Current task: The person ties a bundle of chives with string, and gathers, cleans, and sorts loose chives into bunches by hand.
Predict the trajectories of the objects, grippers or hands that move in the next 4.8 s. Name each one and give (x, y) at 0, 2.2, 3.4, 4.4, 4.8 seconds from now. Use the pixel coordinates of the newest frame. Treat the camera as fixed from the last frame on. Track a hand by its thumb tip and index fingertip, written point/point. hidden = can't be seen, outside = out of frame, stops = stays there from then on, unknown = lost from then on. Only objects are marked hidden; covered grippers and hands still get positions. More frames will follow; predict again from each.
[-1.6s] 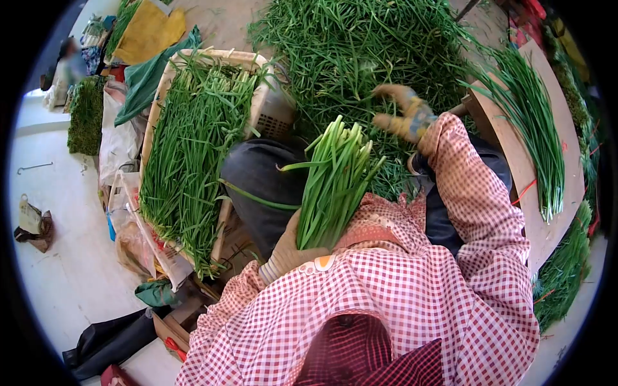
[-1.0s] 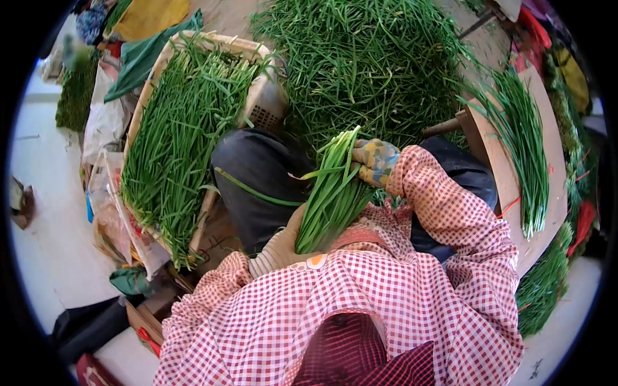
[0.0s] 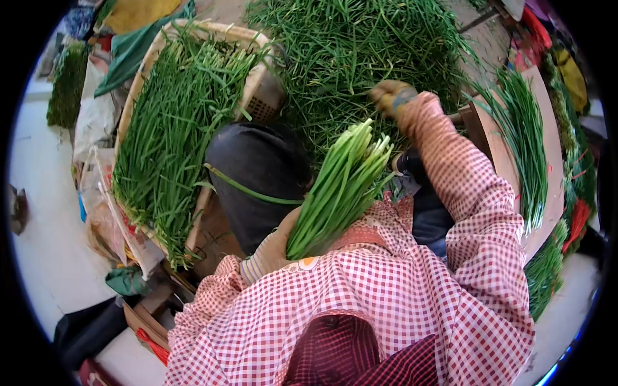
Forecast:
bunch of green chives: (338, 193) (325, 187) (318, 185) hidden hidden
left hand: (312, 243)/(317, 206) (295, 269)/(308, 222) (292, 267)/(298, 217) unknown
right hand: (367, 96)/(367, 101) (386, 86)/(380, 83) (415, 84)/(425, 72) (348, 191)/(341, 120) (320, 203)/(304, 177)

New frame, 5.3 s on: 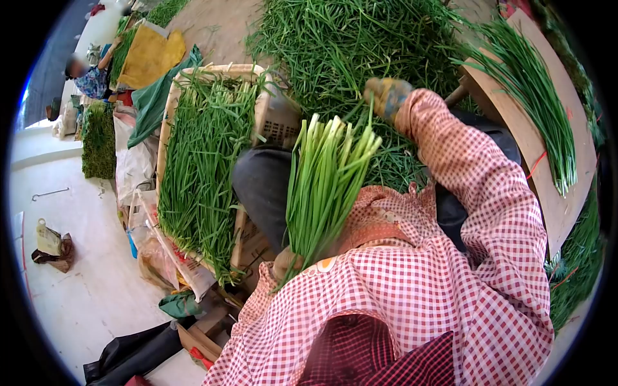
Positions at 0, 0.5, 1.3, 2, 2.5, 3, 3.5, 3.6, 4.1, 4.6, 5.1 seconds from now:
bunch of green chives: hidden (324, 170) (339, 184) (311, 174) (340, 184) (378, 204) (381, 192) (381, 194) (359, 195) (359, 211) (370, 225)
right hand: (370, 92)/(369, 90) (375, 120)/(341, 119) (346, 150)/(355, 127) (386, 132)/(378, 123) (386, 119)/(346, 68) (433, 153)/(412, 115) (419, 132)/(396, 91) (416, 134)/(392, 96) (387, 134)/(367, 98) (373, 146)/(365, 111) (385, 185)/(382, 158)

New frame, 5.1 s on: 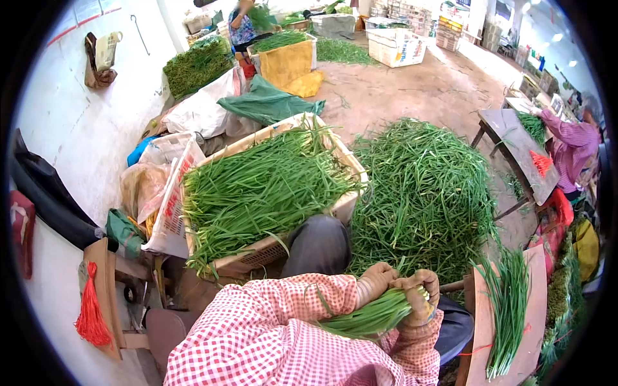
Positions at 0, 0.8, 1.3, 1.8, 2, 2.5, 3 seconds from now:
bunch of green chives: (372, 315) (379, 312) (453, 211) (423, 224) (421, 226) (490, 229) (551, 253)
left hand: (399, 273)/(397, 273) (415, 262)/(414, 268) (359, 279)/(373, 267) (416, 230)/(443, 261) (399, 244)/(424, 262) (447, 305)/(463, 286) (487, 307)/(492, 306)
right hand: (414, 291)/(417, 279) (449, 274)/(442, 265) (540, 202)/(536, 201) (424, 253)/(434, 235) (367, 296)/(371, 278) (461, 295)/(482, 263) (512, 289)/(528, 271)

